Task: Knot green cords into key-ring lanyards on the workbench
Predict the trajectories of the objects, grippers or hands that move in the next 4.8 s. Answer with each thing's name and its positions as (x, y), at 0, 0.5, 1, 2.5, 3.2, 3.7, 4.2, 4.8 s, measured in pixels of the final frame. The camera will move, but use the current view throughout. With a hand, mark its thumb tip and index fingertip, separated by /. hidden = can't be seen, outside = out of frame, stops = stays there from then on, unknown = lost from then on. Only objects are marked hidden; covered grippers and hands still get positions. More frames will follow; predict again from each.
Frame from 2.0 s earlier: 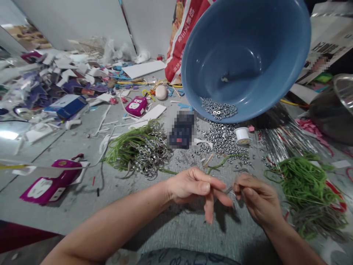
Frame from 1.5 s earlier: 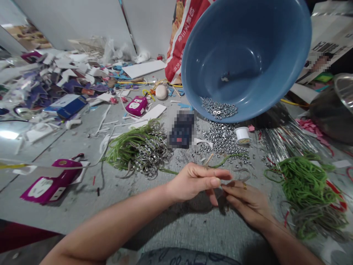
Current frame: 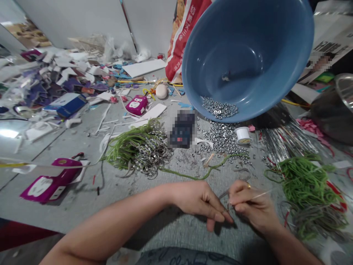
grey cord: (224, 195) (228, 191) (234, 170) (239, 180) (233, 189) (239, 181) stops
thin silver tie strip: (252, 198) (245, 188) (223, 165) (226, 189) (231, 192) hidden hidden hidden
left hand: (223, 223)/(235, 226) (221, 220)/(243, 231) (218, 172)/(226, 163) (225, 195)/(237, 186) (225, 196)/(233, 194) (221, 200)/(220, 210) (222, 200)/(222, 211) (228, 203)/(232, 213)
right hand: (237, 208)/(230, 205) (263, 182)/(255, 181) (229, 197)/(221, 192) (220, 203)/(216, 193) (230, 194)/(231, 179) (225, 195)/(219, 187) stops

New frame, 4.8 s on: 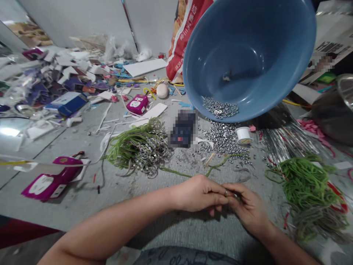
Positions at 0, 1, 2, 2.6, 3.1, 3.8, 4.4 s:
grey cord: (239, 181) (239, 180) (233, 187) (240, 182) (234, 186) (232, 188) (232, 188)
left hand: (228, 202)/(232, 212) (236, 201)/(229, 216) (238, 215)/(232, 230) (231, 205)/(232, 215) (234, 215)/(225, 228) (231, 216)/(219, 226) (228, 212)/(226, 228)
right hand: (226, 197)/(221, 189) (230, 196)/(225, 197) (238, 209)/(232, 220) (234, 197)/(232, 205) (230, 203)/(227, 212) (234, 206)/(234, 222) (233, 203)/(231, 219)

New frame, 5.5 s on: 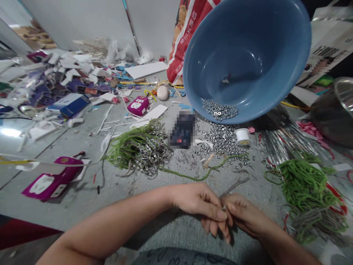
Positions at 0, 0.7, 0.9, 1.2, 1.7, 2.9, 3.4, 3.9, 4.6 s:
left hand: (229, 218)/(224, 234) (229, 225)/(221, 239) (231, 219)/(218, 236) (227, 225)/(218, 241) (227, 221)/(223, 235) (231, 211)/(216, 225) (230, 212)/(223, 221) (231, 205)/(217, 219) (226, 213)/(225, 221)
right hand: (228, 204)/(231, 226) (226, 207)/(230, 230) (225, 207)/(227, 238) (225, 209)/(231, 235) (229, 204)/(236, 229) (228, 202)/(232, 223) (225, 200)/(226, 221) (229, 199)/(239, 219) (228, 197)/(234, 220)

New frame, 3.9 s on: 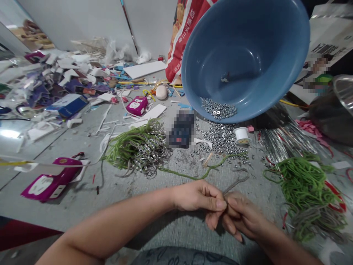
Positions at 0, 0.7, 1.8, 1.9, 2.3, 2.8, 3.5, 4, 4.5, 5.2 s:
left hand: (229, 204)/(216, 218) (225, 212)/(223, 220) (226, 220)/(227, 226) (226, 216)/(225, 222) (225, 210)/(225, 227) (225, 211)/(214, 223) (227, 216)/(216, 232) (226, 206)/(221, 220) (228, 207)/(221, 223) (225, 201)/(220, 209)
right hand: (228, 198)/(238, 218) (227, 196)/(233, 219) (227, 198)/(235, 224) (228, 197)/(238, 223) (226, 200)/(233, 226) (225, 202)/(233, 220) (232, 207)/(239, 226) (225, 197)/(229, 217) (228, 198)/(234, 217) (227, 192)/(232, 212)

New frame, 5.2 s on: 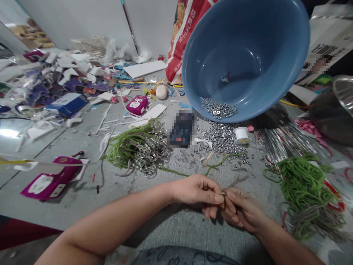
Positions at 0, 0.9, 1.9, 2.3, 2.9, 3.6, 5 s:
grey cord: (231, 185) (230, 186) (216, 202) (226, 180) (215, 179) (218, 169) (214, 159)
left hand: (225, 199)/(220, 208) (227, 200)/(212, 214) (220, 181)/(215, 184) (215, 171)/(208, 176) (229, 170)/(220, 173) (218, 161)/(212, 167) (213, 149)/(209, 159)
right hand: (227, 191)/(232, 211) (224, 194)/(223, 218) (236, 183)/(225, 189) (235, 178)/(231, 176) (225, 178)/(224, 181) (219, 169)/(222, 170) (222, 166)/(222, 172)

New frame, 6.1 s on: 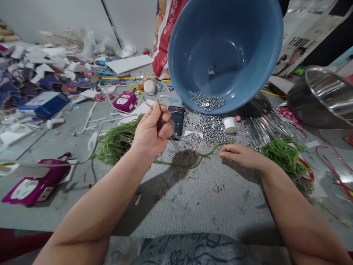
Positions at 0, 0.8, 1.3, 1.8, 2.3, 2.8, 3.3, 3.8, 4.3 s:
grey cord: (172, 138) (159, 138) (172, 137) (178, 139) (186, 147) (189, 147) (182, 140) (140, 114) (140, 111)
single green cord: (191, 166) (191, 166) (191, 166) (191, 166) (191, 166) (191, 166) (178, 164) (195, 175) (195, 175)
left hand: (157, 103)/(163, 110) (157, 98)/(159, 109) (171, 107)/(171, 117) (177, 111)/(177, 120) (182, 116)/(183, 125) (182, 119)/(185, 127) (165, 113)/(172, 119) (111, 85)/(122, 91) (118, 82)/(124, 90)
right hand: (220, 154)/(221, 159) (206, 138)/(202, 140) (207, 136)/(204, 138) (200, 164)/(200, 166) (196, 161)/(195, 160) (185, 167)/(187, 173) (182, 167)/(181, 169) (198, 125)/(190, 125) (175, 134)/(170, 133)

